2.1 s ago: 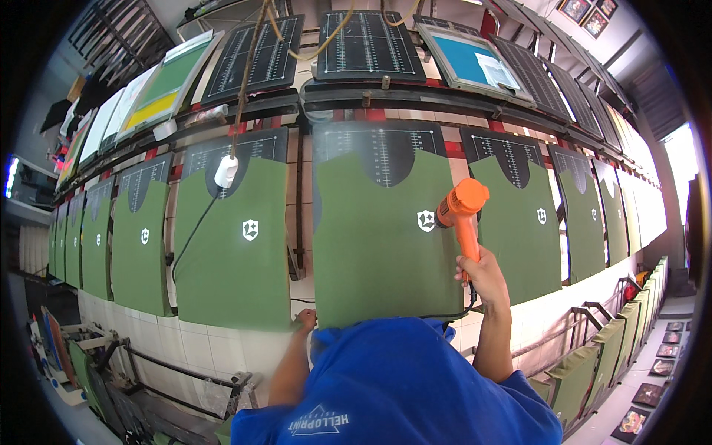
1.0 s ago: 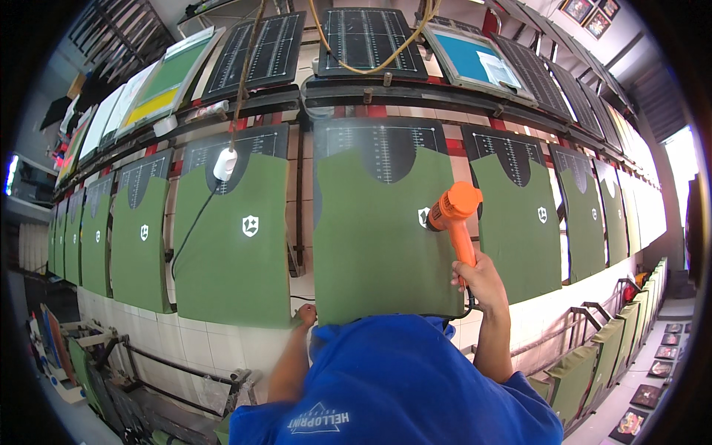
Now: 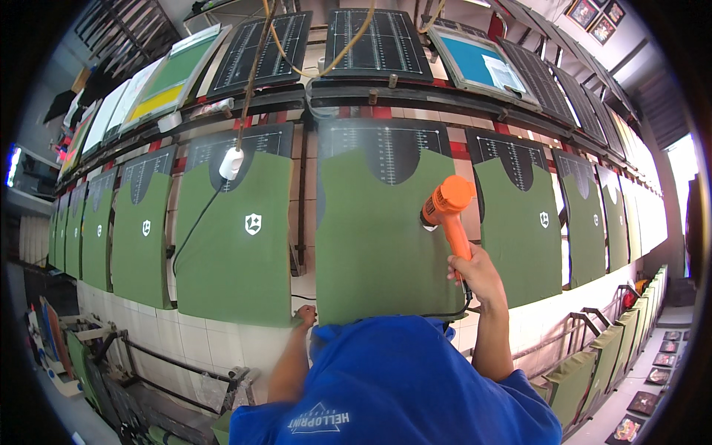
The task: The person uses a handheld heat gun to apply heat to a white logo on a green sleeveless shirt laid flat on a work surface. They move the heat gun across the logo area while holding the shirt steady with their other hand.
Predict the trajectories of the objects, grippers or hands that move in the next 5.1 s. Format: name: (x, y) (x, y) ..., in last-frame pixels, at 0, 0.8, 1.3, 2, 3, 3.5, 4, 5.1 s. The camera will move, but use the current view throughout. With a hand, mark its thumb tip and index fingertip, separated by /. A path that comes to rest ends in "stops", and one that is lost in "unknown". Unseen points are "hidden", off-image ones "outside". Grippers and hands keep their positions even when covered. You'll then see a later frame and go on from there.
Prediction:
orange heat gun: (449, 208) (448, 197) (449, 206) (466, 199) (245, 246) (243, 211) (241, 208) (237, 205)
power cord with white plug socket: (230, 165) (230, 165) (225, 165) (168, 269) (26, 276) (64, 253) (91, 238) (99, 236)
left hand: (313, 304)/(314, 308) (243, 342)/(244, 341) (175, 257)/(165, 252) (165, 296)/(163, 299) (58, 295)/(53, 299) (96, 280)/(99, 285) (125, 281)/(121, 284) (129, 282)/(121, 284)
right hand: (450, 257)/(449, 248) (449, 245)/(447, 237) (451, 256)/(450, 247) (459, 240)/(459, 235) (248, 304)/(259, 282) (240, 258)/(252, 250) (234, 256)/(243, 249) (232, 253)/(239, 248)

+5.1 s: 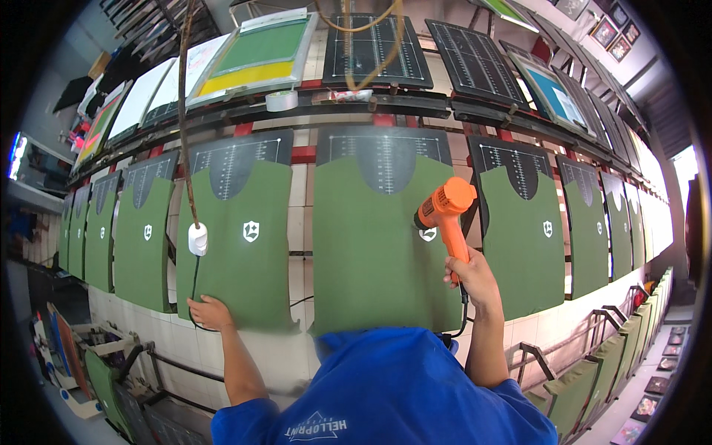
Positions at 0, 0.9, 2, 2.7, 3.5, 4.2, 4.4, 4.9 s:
orange heat gun: (448, 210) (460, 209) (455, 220) (463, 218) (460, 228) (452, 223) (449, 220) (447, 213)
right hand: (447, 259)/(445, 253) (455, 257)/(454, 251) (457, 271)/(456, 264) (462, 269)/(462, 264) (460, 280)/(458, 270) (454, 276)/(452, 266) (452, 274)/(451, 264) (449, 265)/(448, 256)

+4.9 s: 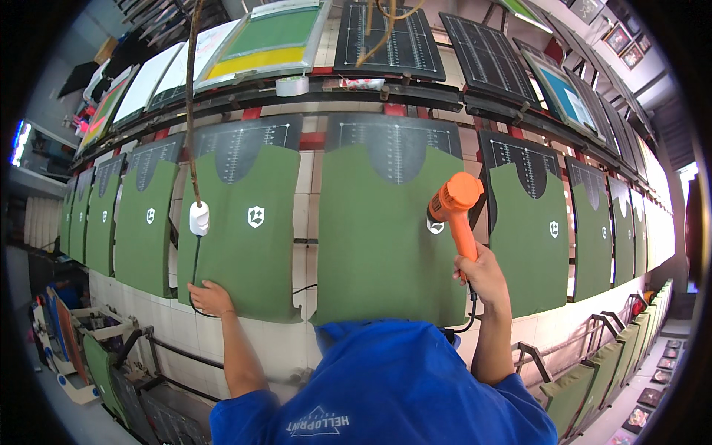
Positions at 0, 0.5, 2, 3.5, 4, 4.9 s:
orange heat gun: (456, 206) (455, 200) (464, 196) (242, 194) stops
power cord with white plug socket: (199, 219) (200, 220) (211, 214) (71, 231) (118, 199) (137, 203)
left hand: (204, 283)/(189, 284) (204, 284)/(188, 285) (202, 286)/(187, 284) (82, 264)/(84, 267) (112, 246)/(112, 248) (117, 256)/(119, 259)
right hand: (456, 258)/(455, 249) (456, 251)/(454, 238) (454, 244)/(454, 238) (236, 246)/(246, 240) stops

